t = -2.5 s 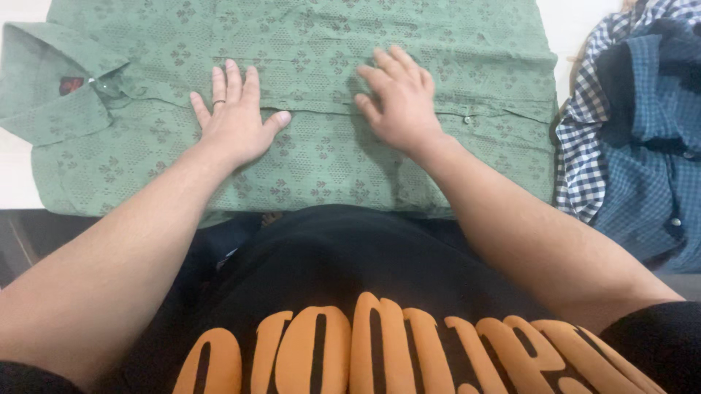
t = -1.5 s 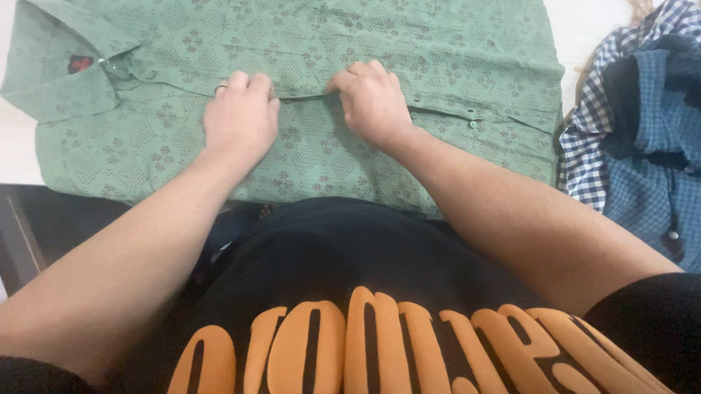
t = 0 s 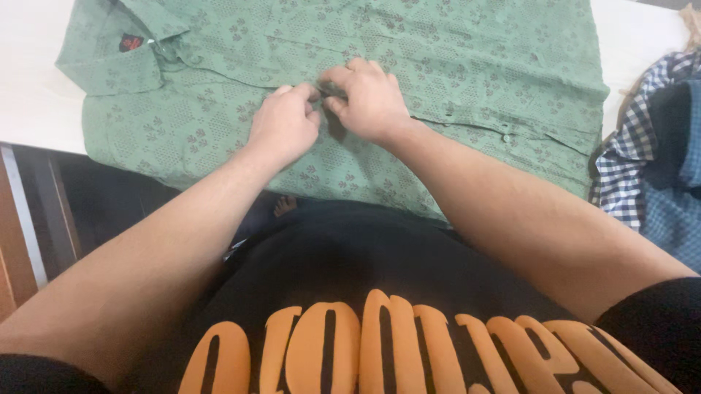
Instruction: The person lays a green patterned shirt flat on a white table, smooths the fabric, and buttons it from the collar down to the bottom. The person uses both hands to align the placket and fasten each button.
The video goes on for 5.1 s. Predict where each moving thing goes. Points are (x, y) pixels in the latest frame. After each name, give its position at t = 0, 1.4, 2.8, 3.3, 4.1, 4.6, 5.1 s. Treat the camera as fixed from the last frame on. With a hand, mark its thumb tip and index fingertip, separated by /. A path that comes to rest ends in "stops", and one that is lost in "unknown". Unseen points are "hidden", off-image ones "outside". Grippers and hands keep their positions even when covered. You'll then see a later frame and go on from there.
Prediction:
green patterned shirt: (342, 77) (338, 80) (349, 93) (345, 96) (341, 107) (340, 100) (333, 103)
left hand: (312, 114)/(315, 98) (312, 106)/(287, 87) (322, 131)/(324, 111) (318, 124)/(321, 116) (314, 131)/(316, 120) (315, 131)/(318, 119) (319, 126)/(319, 122)
right hand: (333, 104)/(329, 85) (326, 115)/(328, 104) (338, 116)/(331, 110) (336, 124)/(331, 115) (334, 132)/(325, 125) (329, 130)/(331, 119) (332, 134)/(328, 127)

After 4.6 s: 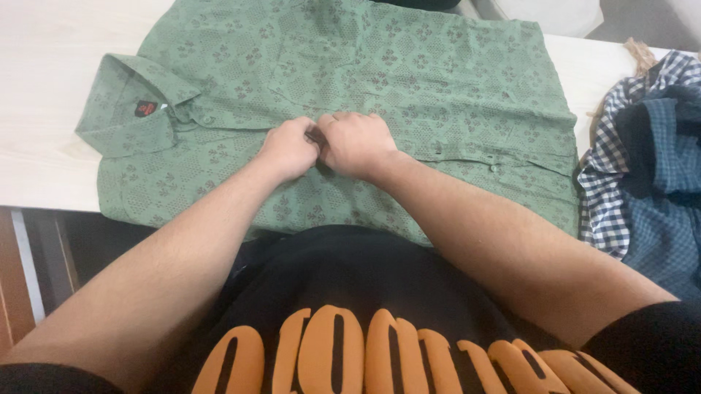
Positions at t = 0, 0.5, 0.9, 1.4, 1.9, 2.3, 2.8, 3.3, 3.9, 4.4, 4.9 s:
green patterned shirt: (336, 116) (329, 119) (332, 119) (331, 120) (325, 115) (321, 113) (317, 98) (305, 104) (303, 95) (304, 99) (295, 93)
left hand: (313, 146)/(316, 135) (317, 141)/(317, 138) (314, 144)/(318, 137) (313, 145)/(317, 138) (305, 139)/(307, 130) (296, 130)/(293, 118) (329, 136)/(328, 126) (340, 137)/(341, 130) (347, 131)/(341, 127) (344, 134)/(337, 128) (267, 120)/(219, 98)
right hand: (326, 145)/(328, 134) (329, 149)/(326, 142) (331, 147)/(330, 141) (327, 150)/(329, 138) (333, 157)/(334, 142) (352, 160)/(355, 120) (369, 117)/(368, 111) (354, 131)/(354, 125) (362, 121)/(352, 120) (362, 140)/(359, 136) (357, 131)/(357, 123)

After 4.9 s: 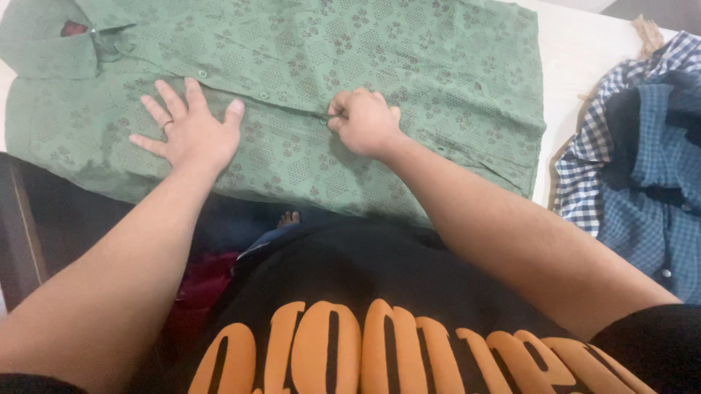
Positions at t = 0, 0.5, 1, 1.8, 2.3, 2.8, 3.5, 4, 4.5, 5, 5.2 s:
green patterned shirt: (272, 82) (276, 76) (276, 76) (275, 78) (273, 91) (276, 97) (279, 103) (280, 106) (281, 105) (286, 104) (287, 107)
left hand: (240, 108)/(189, 81) (244, 97)/(205, 65) (321, 119)/(313, 113) (311, 116)/(313, 123) (311, 129)/(311, 133) (312, 135)/(314, 137) (319, 147)/(315, 141) (318, 146)/(319, 148) (316, 140)/(315, 143) (318, 152)/(309, 124) (320, 159)/(323, 130)
right hand: (334, 126)/(335, 117) (336, 114)/(338, 108) (332, 113)/(333, 106) (327, 122)/(329, 116) (322, 135)/(324, 129) (323, 137)/(324, 129) (330, 139)/(331, 132) (330, 139)/(331, 138) (325, 147)/(330, 135) (333, 143)/(334, 136) (335, 145)/(330, 139)

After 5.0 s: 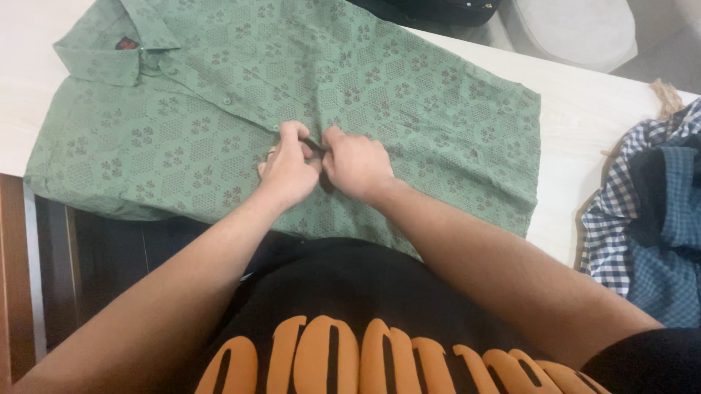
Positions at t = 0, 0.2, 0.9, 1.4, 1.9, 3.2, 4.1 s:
green patterned shirt: (288, 116) (289, 119) (288, 117) (284, 121) (287, 119) (260, 103) (255, 98)
left hand: (317, 163)/(309, 135) (319, 170)/(322, 142) (315, 161)/(316, 154) (315, 164)/(308, 156) (310, 162)/(308, 153) (327, 166)/(327, 154) (337, 162)/(333, 157)
right hand: (332, 154)/(333, 147) (333, 157)/(330, 151) (328, 161)/(325, 156) (330, 158)/(327, 158) (328, 169)/(332, 160) (352, 161)/(355, 155) (351, 143)/(353, 143)

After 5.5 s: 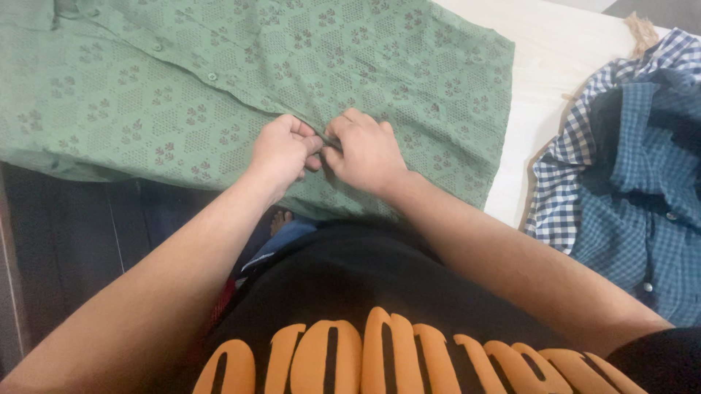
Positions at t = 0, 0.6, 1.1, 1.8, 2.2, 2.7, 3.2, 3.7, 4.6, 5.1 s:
green patterned shirt: (228, 74) (226, 71) (232, 73) (234, 72) (238, 77) (234, 75) (234, 77) (233, 77) (228, 53) (220, 50)
left hand: (318, 140)/(313, 137) (320, 141)/(313, 139) (323, 147)/(331, 128) (326, 151)/(334, 138) (327, 151)/(335, 141) (324, 147)/(329, 142) (324, 139)/(328, 142) (323, 143)/(326, 137) (210, 62)/(165, 25) (199, 51)/(155, 13)
right hand: (329, 154)/(333, 138) (329, 150)/(334, 137) (332, 149)/(327, 138) (338, 145)/(329, 141) (339, 145)/(331, 142) (339, 145)/(329, 138) (337, 145)/(328, 139) (335, 147)/(330, 137) (369, 92)/(362, 53) (363, 94)/(352, 55)

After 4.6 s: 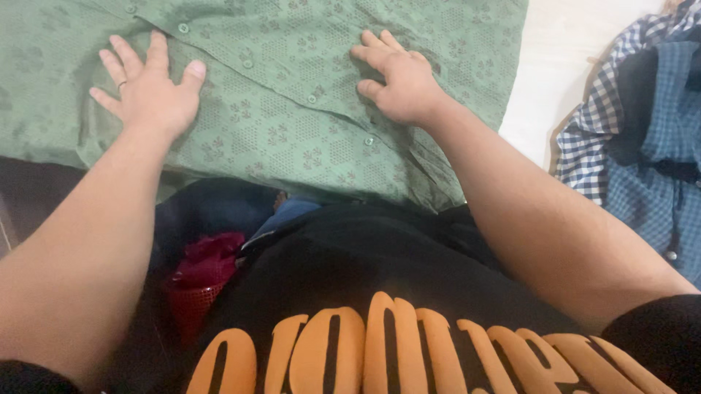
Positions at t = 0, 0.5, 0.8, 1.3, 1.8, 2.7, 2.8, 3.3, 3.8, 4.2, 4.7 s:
green patterned shirt: (219, 60) (211, 57) (205, 58) (212, 66) (220, 77) (188, 82) (186, 83) (195, 74) (193, 91) (194, 91) (197, 96)
left hand: (202, 70)/(155, 35) (191, 60)/(145, 24) (184, 59)/(139, 19) (290, 103)/(286, 92) (346, 134)/(342, 115) (315, 152)/(312, 134) (316, 153)/(313, 133) (329, 165)/(327, 153) (332, 177)/(329, 174) (333, 180)/(329, 172) (327, 176)/(323, 170)
right hand: (365, 90)/(357, 49) (360, 92)/(347, 52) (361, 83)/(350, 61) (361, 118)/(362, 102) (391, 120)/(386, 114) (396, 150)/(387, 147) (397, 151)/(386, 153) (341, 148)/(339, 142) (344, 174)/(345, 166) (339, 170)/(341, 169) (335, 181)/(339, 173)

